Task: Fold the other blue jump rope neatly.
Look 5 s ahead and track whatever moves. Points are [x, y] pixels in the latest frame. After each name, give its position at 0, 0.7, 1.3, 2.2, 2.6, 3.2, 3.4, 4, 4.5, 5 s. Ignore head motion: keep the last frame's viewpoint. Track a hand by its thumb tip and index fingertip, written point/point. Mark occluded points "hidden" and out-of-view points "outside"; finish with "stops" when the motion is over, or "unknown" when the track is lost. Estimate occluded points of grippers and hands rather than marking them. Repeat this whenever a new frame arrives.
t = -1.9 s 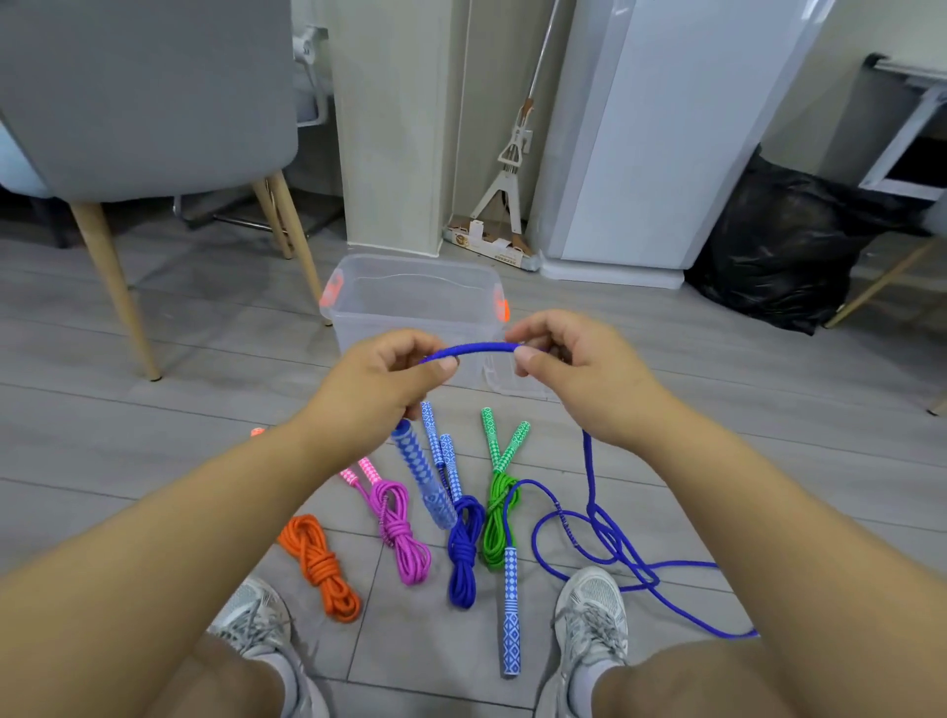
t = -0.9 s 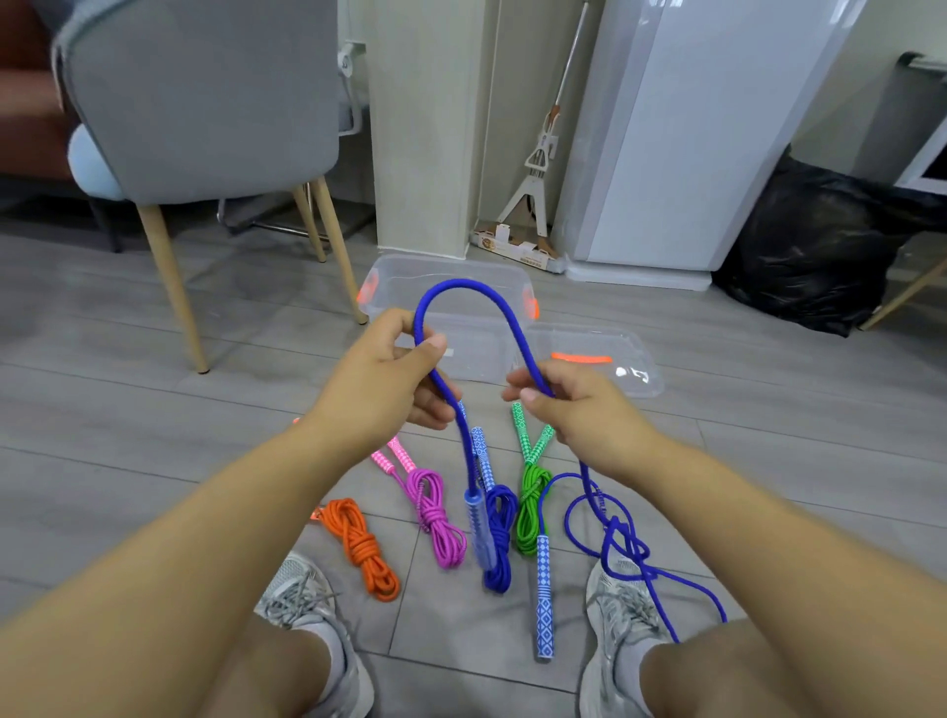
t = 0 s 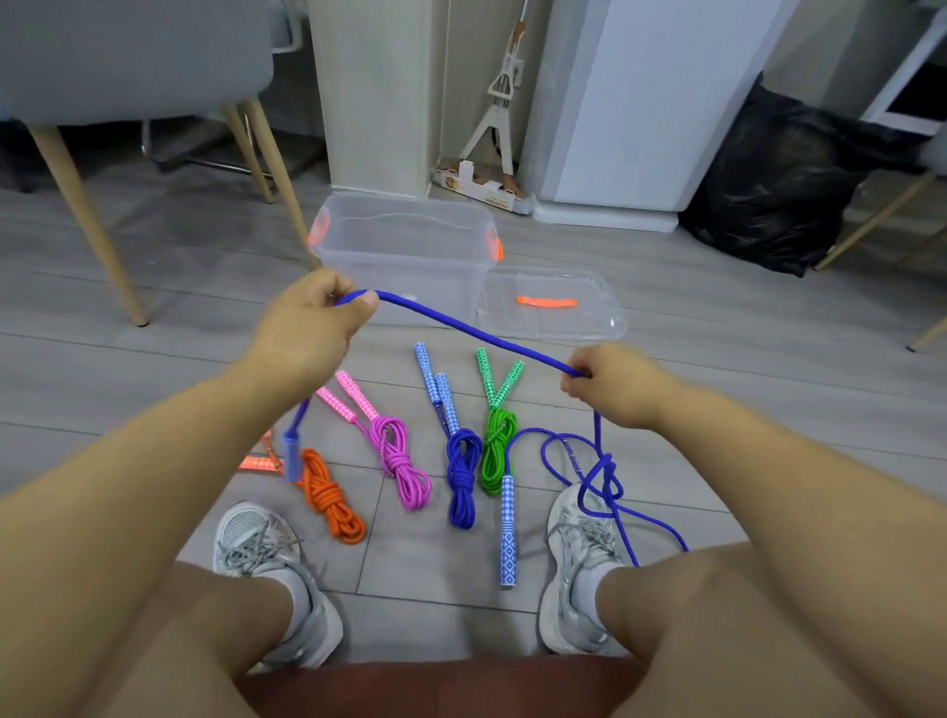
blue jump rope with patterned handles: [496, 342] [528, 383] [534, 384] [458, 397] [457, 428] [440, 427] [426, 390] [539, 161] outside outside
left hand: [372, 293]/[357, 314] [416, 299]/[418, 320] [481, 335]/[460, 317] [340, 269]/[365, 267] [331, 290]/[325, 259] [442, 297]/[417, 281] [371, 227]/[336, 245] outside outside outside
right hand: [566, 384]/[571, 390] [595, 476]/[579, 444] [526, 295]/[517, 309] [668, 298]/[650, 298] [644, 362]/[679, 320] [434, 451]/[430, 444] [515, 328]/[535, 350] outside outside [642, 67]/[628, 34]

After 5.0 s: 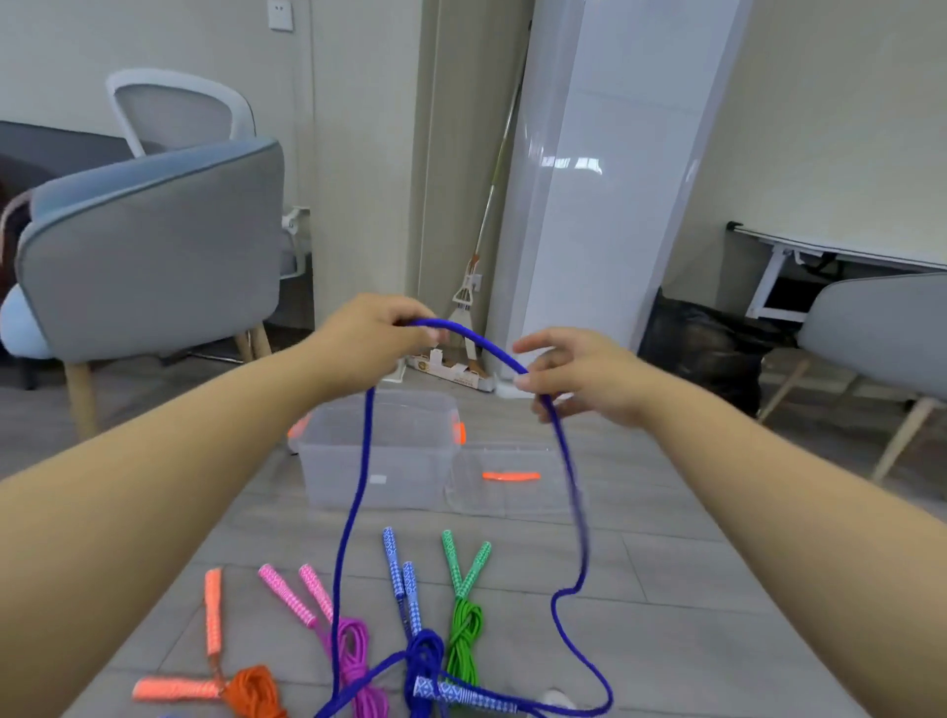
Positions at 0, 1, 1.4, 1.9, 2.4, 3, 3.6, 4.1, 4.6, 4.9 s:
blue jump rope with patterned handles: [471, 335] [426, 657] [432, 700] [417, 699] [421, 657] [424, 630] [403, 645] [403, 615] [401, 687] [400, 676]
left hand: [441, 326]/[447, 340] [422, 485]/[413, 494] [362, 497]/[360, 519] [373, 488]/[386, 499] [367, 470]/[374, 486] [331, 453]/[382, 462] [366, 475]/[380, 493] [307, 501]/[319, 511] [390, 536]/[397, 552] [389, 527]/[406, 547]
right hand: [517, 383]/[509, 358] [501, 484]/[490, 495] [542, 545]/[542, 542] [471, 547]/[471, 551] [404, 586]/[405, 576] [409, 580]/[394, 607] [409, 607]/[396, 631] [515, 611]/[517, 623] [426, 547]/[421, 574] [425, 525]/[417, 549]

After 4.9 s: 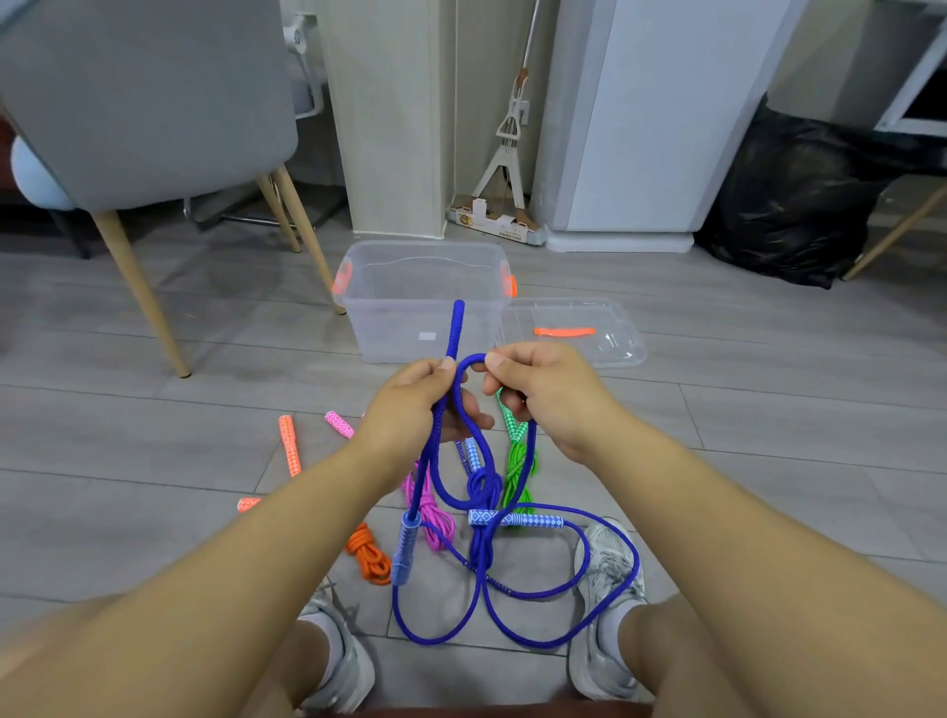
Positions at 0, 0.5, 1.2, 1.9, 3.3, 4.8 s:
blue jump rope with patterned handles: [471, 500] [462, 497] [445, 443] [434, 440] [399, 440] [394, 430]
left hand: [447, 361]/[468, 380] [369, 318]/[393, 343] [428, 330]/[454, 340] [388, 318]/[408, 331] [412, 348]/[419, 369] [385, 340]/[400, 348]
right hand: [489, 357]/[482, 380] [558, 374]/[560, 391] [479, 367]/[467, 372] [522, 391]/[511, 402] [494, 388]/[499, 400] [509, 417]/[502, 436]

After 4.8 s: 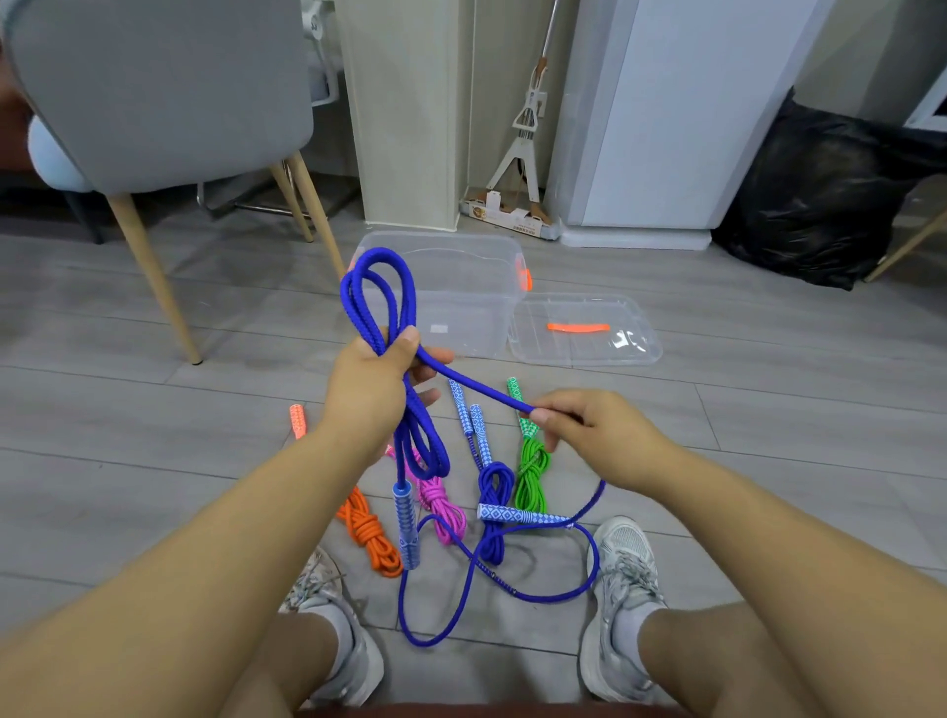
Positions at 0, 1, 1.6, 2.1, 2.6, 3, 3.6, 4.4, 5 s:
blue jump rope with patterned handles: [414, 422] [434, 443] [428, 439] [405, 419] [449, 407] [434, 402] [366, 391] [437, 422] [360, 394]
left hand: [407, 329]/[422, 338] [449, 356]/[454, 374] [463, 343]/[446, 380] [448, 359]/[418, 374] [471, 333]/[465, 359] [451, 326]/[457, 351] [370, 324]/[362, 340] [456, 360]/[463, 398] [398, 333]/[373, 366]
right hand: [532, 412]/[525, 432] [468, 384]/[467, 404] [472, 380]/[484, 394] [571, 380]/[546, 356] [485, 359]/[484, 346] [477, 381]/[489, 378] [564, 452]/[559, 458] [453, 384]/[458, 401] [584, 403]/[578, 415]

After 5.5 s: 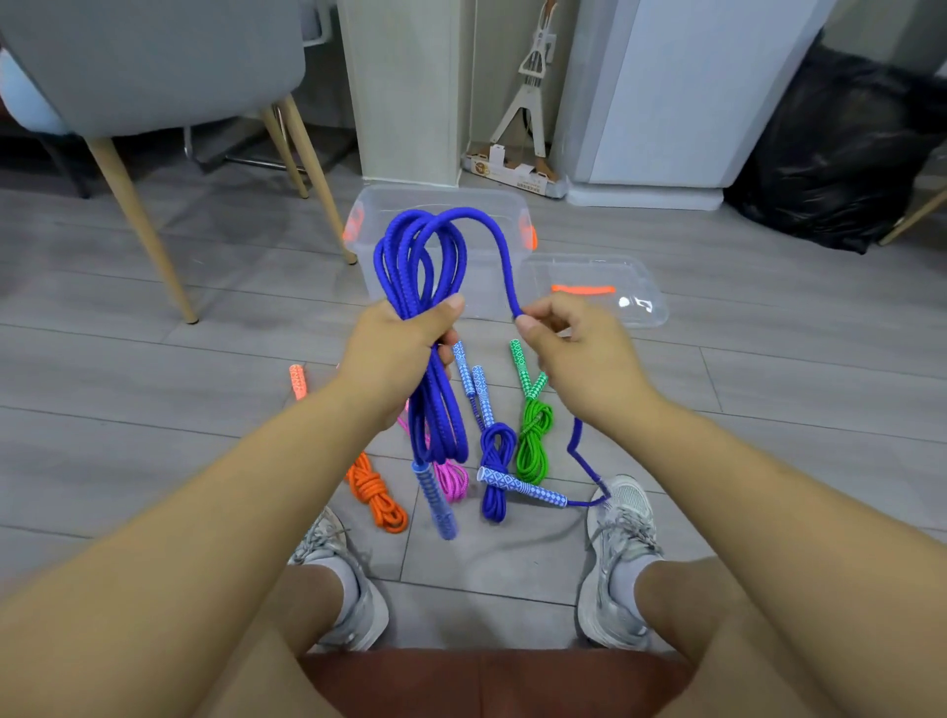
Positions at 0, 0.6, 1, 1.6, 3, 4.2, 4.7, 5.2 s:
blue jump rope with patterned handles: [429, 348] [442, 342] [358, 328] [426, 348] [429, 401] [403, 349] [454, 397] [446, 367]
left hand: [457, 298]/[449, 324] [470, 299]/[474, 310] [366, 279]/[369, 294] [455, 307]/[435, 335] [454, 432]/[436, 410] [457, 312]/[410, 314] [515, 443]/[473, 399] [481, 375]/[492, 306]
right hand: [516, 317]/[515, 325] [472, 339]/[471, 360] [562, 414]/[563, 435] [493, 372]/[497, 400] [539, 345]/[509, 333] [477, 395]/[490, 424] [481, 330]/[474, 338] [492, 340]/[502, 365]

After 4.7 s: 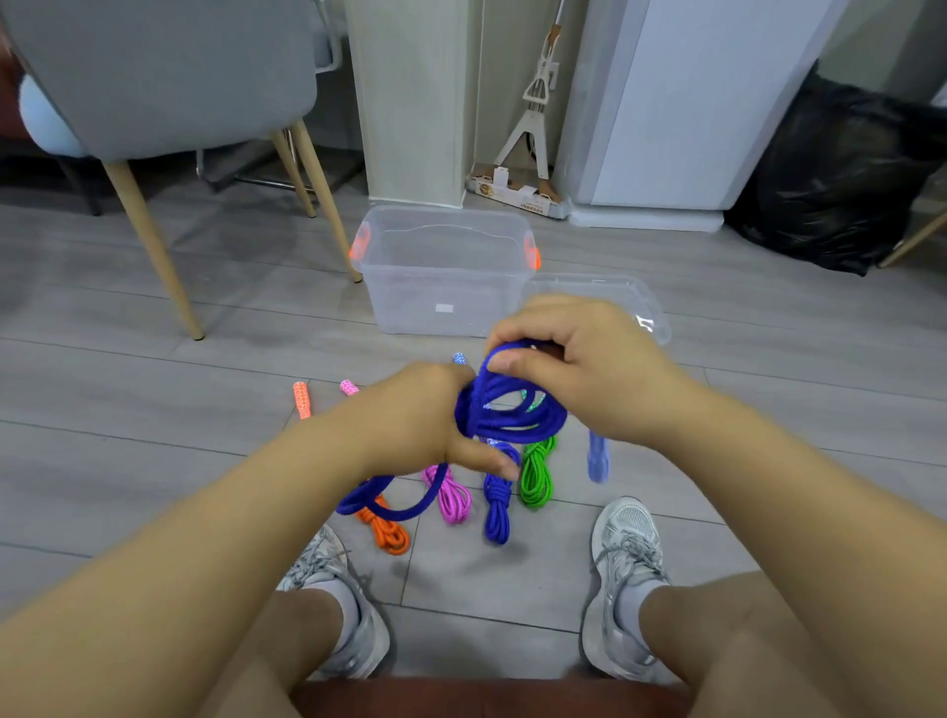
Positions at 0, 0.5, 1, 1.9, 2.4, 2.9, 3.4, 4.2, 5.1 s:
blue jump rope with patterned handles: [462, 422] [454, 392] [411, 374] [465, 399] [436, 358] [455, 366] [466, 353] [457, 336] [479, 323]
left hand: [523, 469]/[480, 424] [489, 401]/[501, 332] [441, 332]/[414, 351] [491, 425]/[498, 382] [485, 327]/[460, 330] [462, 324]/[466, 318] [462, 399]/[489, 335] [464, 353]/[468, 340] [481, 340]/[490, 335]
right hand: [490, 357]/[483, 365] [500, 364]/[509, 390] [466, 409]/[469, 453] [522, 361]/[518, 367] [467, 364]/[470, 389] [443, 347]/[437, 329] [453, 336]/[457, 315] [500, 369]/[494, 368] [595, 268]/[605, 271]

